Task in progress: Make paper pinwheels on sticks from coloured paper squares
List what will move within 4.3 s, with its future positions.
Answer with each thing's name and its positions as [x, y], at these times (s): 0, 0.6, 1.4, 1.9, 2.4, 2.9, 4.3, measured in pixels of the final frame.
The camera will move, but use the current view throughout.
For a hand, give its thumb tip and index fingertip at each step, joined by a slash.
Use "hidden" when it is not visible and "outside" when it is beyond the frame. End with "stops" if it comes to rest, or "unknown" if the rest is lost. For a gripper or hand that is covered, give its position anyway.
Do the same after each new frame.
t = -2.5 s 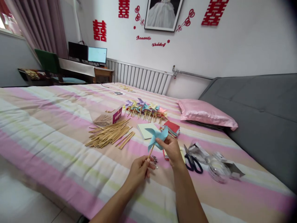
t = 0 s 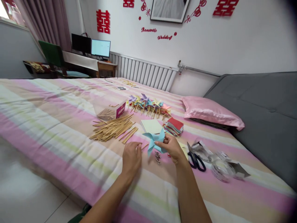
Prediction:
light blue paper pinwheel: [155, 141] [142, 147] [139, 146] [140, 146] [139, 145] [138, 145] [147, 153]
left hand: [142, 146]/[145, 146] [144, 144]/[143, 149] [140, 143]/[138, 152] [143, 144]/[141, 150] [141, 144]/[139, 151] [141, 144]/[139, 151] [147, 146]/[143, 153]
right hand: [155, 142]/[155, 137] [143, 148]/[149, 137] [141, 148]/[140, 147] [143, 149]/[143, 149] [141, 149]/[140, 149] [143, 151]/[141, 153] [156, 151]/[154, 151]

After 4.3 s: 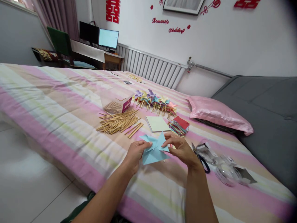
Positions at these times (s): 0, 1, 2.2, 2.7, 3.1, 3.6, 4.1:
light blue paper pinwheel: [155, 149] [155, 149] [152, 146] [146, 142] [145, 138] [147, 138] [149, 138]
left hand: [155, 143]/[150, 148] [157, 144]/[153, 152] [155, 143]/[152, 147] [147, 138]/[143, 142] [147, 138]/[145, 140] [149, 138]/[147, 141] [151, 139]/[150, 142]
right hand: [164, 148]/[162, 147] [158, 148]/[161, 153] [159, 147]/[160, 135] [148, 153]/[149, 149] [148, 144]/[150, 146] [151, 142]/[153, 145] [150, 141]/[154, 146]

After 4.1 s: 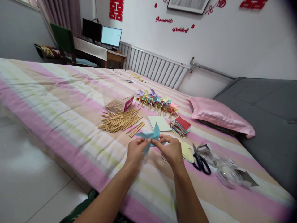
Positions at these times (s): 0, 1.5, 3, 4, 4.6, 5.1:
left hand: [153, 138]/[152, 141] [150, 138]/[148, 141] [148, 138]/[146, 142] [152, 137]/[149, 142] [152, 138]/[152, 140] [153, 139]/[153, 138]
right hand: [152, 140]/[156, 145] [166, 149]/[163, 150] [164, 144]/[161, 143] [151, 142]/[150, 143] [151, 141]/[151, 143] [152, 141]/[152, 144]

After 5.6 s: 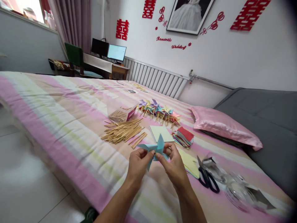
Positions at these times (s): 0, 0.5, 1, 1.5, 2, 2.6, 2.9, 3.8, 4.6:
light blue paper pinwheel: [155, 149] [155, 150] [156, 150] [156, 150] [155, 150] [156, 151] [156, 151] [156, 155] [173, 149]
left hand: [157, 150]/[157, 150] [156, 150]/[156, 153] [156, 151]/[156, 151] [157, 150]/[154, 149] [157, 151]/[155, 148] [158, 151]/[157, 149] [158, 151]/[157, 150] [157, 151]/[155, 157] [147, 159]/[148, 157]
right hand: [157, 152]/[162, 147] [156, 153]/[155, 146] [156, 152]/[153, 148] [155, 152]/[153, 149] [155, 152]/[153, 149] [156, 152]/[153, 148] [156, 153]/[154, 148] [157, 158]/[154, 151] [174, 150]/[172, 146]

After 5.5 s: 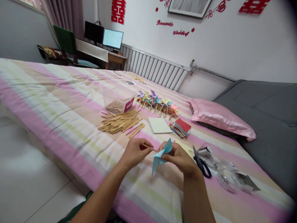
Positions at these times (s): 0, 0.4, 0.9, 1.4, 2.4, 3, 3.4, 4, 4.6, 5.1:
light blue paper pinwheel: [161, 155] [162, 154] [163, 152] [159, 150] stops
thin wooden stick: [148, 147] [148, 142] [148, 138] [155, 142] [158, 144] stops
left hand: [154, 148]/[155, 150] [155, 143]/[153, 145] [152, 139]/[156, 139] [153, 146]/[158, 142] [149, 148]/[152, 154] [149, 149]/[155, 152] [149, 149]/[155, 151] [150, 149]/[156, 151] [152, 148]/[157, 150] [151, 149]/[154, 153]
right hand: [160, 156]/[160, 154] [160, 154]/[160, 153] [161, 152]/[161, 152] [169, 149]/[164, 148] [168, 149]/[165, 147] [169, 150]/[165, 147] stops

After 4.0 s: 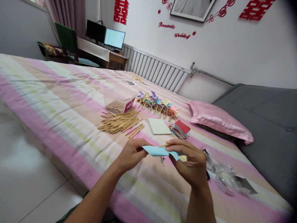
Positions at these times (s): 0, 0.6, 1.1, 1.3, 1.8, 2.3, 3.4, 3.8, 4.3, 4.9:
light blue paper pinwheel: [161, 152] [161, 152] [161, 152] [162, 152] [162, 153] [162, 155] [163, 155] [165, 151] [162, 129] [163, 130]
thin wooden stick: [160, 146] [160, 146] [160, 147] [161, 147] [161, 148] [159, 149] [160, 150] [156, 144] [153, 139] [154, 143]
left hand: [151, 150]/[157, 152] [152, 149]/[157, 151] [152, 150]/[155, 154] [151, 152]/[156, 155] [150, 152]/[156, 155] [149, 154]/[157, 154] [151, 154]/[157, 159] [155, 155]/[159, 156] [152, 143]/[154, 148] [154, 144]/[156, 149]
right hand: [171, 153]/[167, 150] [170, 153]/[167, 151] [171, 152]/[167, 151] [172, 153]/[168, 151] [171, 155]/[168, 152] [173, 155]/[169, 153] [174, 153]/[171, 152] [172, 149]/[174, 148] [178, 139]/[180, 132] [175, 138]/[173, 136]

